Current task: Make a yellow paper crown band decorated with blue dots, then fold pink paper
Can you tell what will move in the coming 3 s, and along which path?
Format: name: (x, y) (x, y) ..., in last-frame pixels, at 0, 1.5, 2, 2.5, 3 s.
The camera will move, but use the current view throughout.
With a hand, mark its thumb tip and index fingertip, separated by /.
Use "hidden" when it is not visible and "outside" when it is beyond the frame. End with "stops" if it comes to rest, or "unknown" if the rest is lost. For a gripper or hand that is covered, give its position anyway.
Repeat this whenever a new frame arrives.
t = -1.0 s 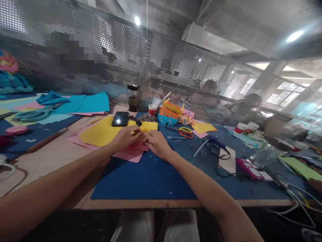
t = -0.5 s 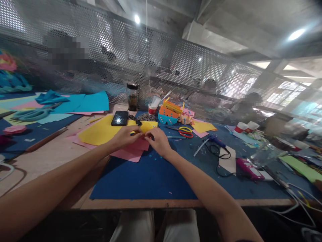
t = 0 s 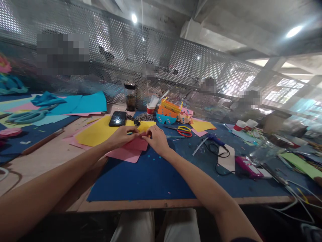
pink paper sheet: (130, 147) (132, 144) (135, 138) (139, 136) (166, 133)
left hand: (142, 133)/(140, 137) (133, 137)/(142, 130) (128, 131)/(137, 123) (129, 130)/(138, 122) (146, 142)/(147, 141)
right hand: (142, 135)/(147, 135) (145, 141)/(143, 141) (144, 137)/(143, 137) (158, 134)/(156, 135) (226, 124)/(227, 122)

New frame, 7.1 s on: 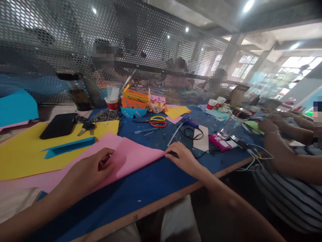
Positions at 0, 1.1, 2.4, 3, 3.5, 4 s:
left hand: (115, 163)/(114, 157) (124, 175)/(124, 156) (125, 176)/(128, 157) (121, 178)/(126, 153) unknown
right hand: (166, 155)/(165, 155) (168, 153)/(169, 156) (168, 153)/(170, 157) (169, 152)/(169, 155) (170, 150)/(170, 153) (170, 153)/(170, 155)

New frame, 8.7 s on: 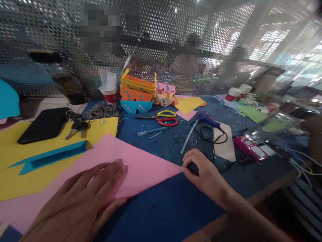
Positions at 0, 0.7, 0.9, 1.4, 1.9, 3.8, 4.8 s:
left hand: (121, 201)/(126, 167) (120, 197)/(128, 168) (118, 197)/(125, 167) (116, 196)/(125, 170) unknown
right hand: (186, 167)/(186, 170) (186, 167)/(186, 170) (186, 167)/(186, 170) (187, 166)/(186, 169) (187, 167)/(186, 170) (188, 163)/(185, 165) (188, 168)/(185, 163)

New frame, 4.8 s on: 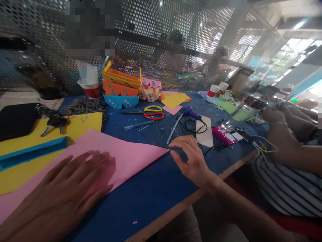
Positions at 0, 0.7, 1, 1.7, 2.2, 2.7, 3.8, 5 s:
right hand: (171, 154)/(169, 150) outside/(108, 201) outside/(110, 200) (114, 240)/(114, 200) (119, 240)/(119, 194) (130, 225)/(127, 188) (141, 212)/(138, 182) (152, 196)/(145, 175)

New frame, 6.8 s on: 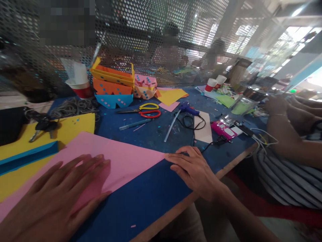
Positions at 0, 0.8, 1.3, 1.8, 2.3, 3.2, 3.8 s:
pink paper sheet: (98, 163) (98, 168) (95, 170) (91, 173) (89, 174) (95, 174) (83, 179)
left hand: (102, 196)/(110, 165) (95, 201)/(103, 161) (74, 212)/(86, 161) (45, 216)/(65, 170) (48, 215)/(61, 169) (86, 230)/(100, 195) (90, 217)/(106, 190)

